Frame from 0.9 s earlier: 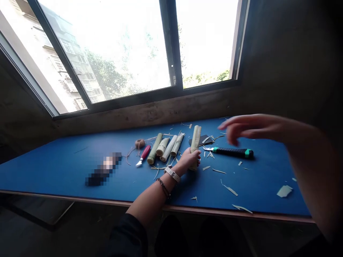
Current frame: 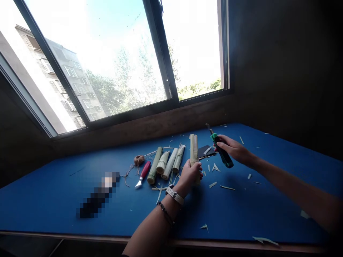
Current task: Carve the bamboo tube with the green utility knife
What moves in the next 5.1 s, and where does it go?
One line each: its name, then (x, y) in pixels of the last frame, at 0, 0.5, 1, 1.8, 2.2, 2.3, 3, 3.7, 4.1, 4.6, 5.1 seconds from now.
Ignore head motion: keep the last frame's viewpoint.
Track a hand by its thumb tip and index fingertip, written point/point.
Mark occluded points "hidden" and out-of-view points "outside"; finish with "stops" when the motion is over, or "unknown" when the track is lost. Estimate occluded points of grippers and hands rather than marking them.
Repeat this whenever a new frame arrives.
pale green bamboo tube: (195, 158) (193, 155) (204, 159) (198, 157) (193, 157) (194, 156) (194, 152) (203, 157) (208, 158) (195, 157) (198, 157)
green and black utility knife: (220, 148) (211, 156) (226, 141) (216, 152) (222, 144) (217, 153) (222, 140) (222, 144) (255, 127) (213, 157) (238, 134)
left hand: (202, 162)/(199, 163) (200, 163)/(197, 161) (212, 173)/(208, 168) (206, 169)/(202, 165) (201, 164)/(196, 164) (200, 164)/(197, 163) (201, 161)/(197, 161) (208, 168)/(205, 165) (211, 172)/(207, 169) (202, 164)/(198, 164) (207, 166)/(202, 165)
right hand: (216, 141)/(211, 138) (209, 158)/(200, 148) (221, 141)/(219, 134) (213, 151)/(207, 143) (217, 148)/(215, 147) (212, 156)/(210, 154) (215, 144)/(216, 144) (214, 145)/(217, 145) (238, 124)/(241, 128) (207, 160)/(207, 158) (228, 133)/(228, 134)

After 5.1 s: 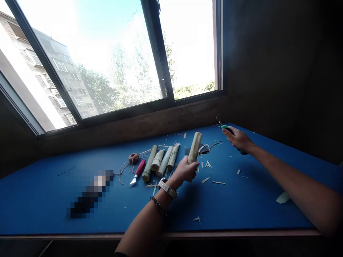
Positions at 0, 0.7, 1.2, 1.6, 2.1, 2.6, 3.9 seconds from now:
pale green bamboo tube: (193, 155) (190, 151) (188, 154) (200, 154) (192, 162) (192, 165) (192, 165)
green and black utility knife: (230, 133) (208, 148) (227, 133) (221, 135) (227, 139) (227, 141) (225, 141)
left hand: (201, 163)/(197, 162) (197, 158)/(193, 159) (198, 157)/(194, 160) (209, 166)/(204, 164) (194, 169)/(189, 167) (95, 194)/(82, 200) unknown
right hand: (221, 131)/(221, 133) (203, 152)/(200, 146) (220, 135)/(217, 129) (216, 137)/(214, 132) (221, 139)/(221, 137) (220, 141)/(220, 139) (218, 142)/(219, 139)

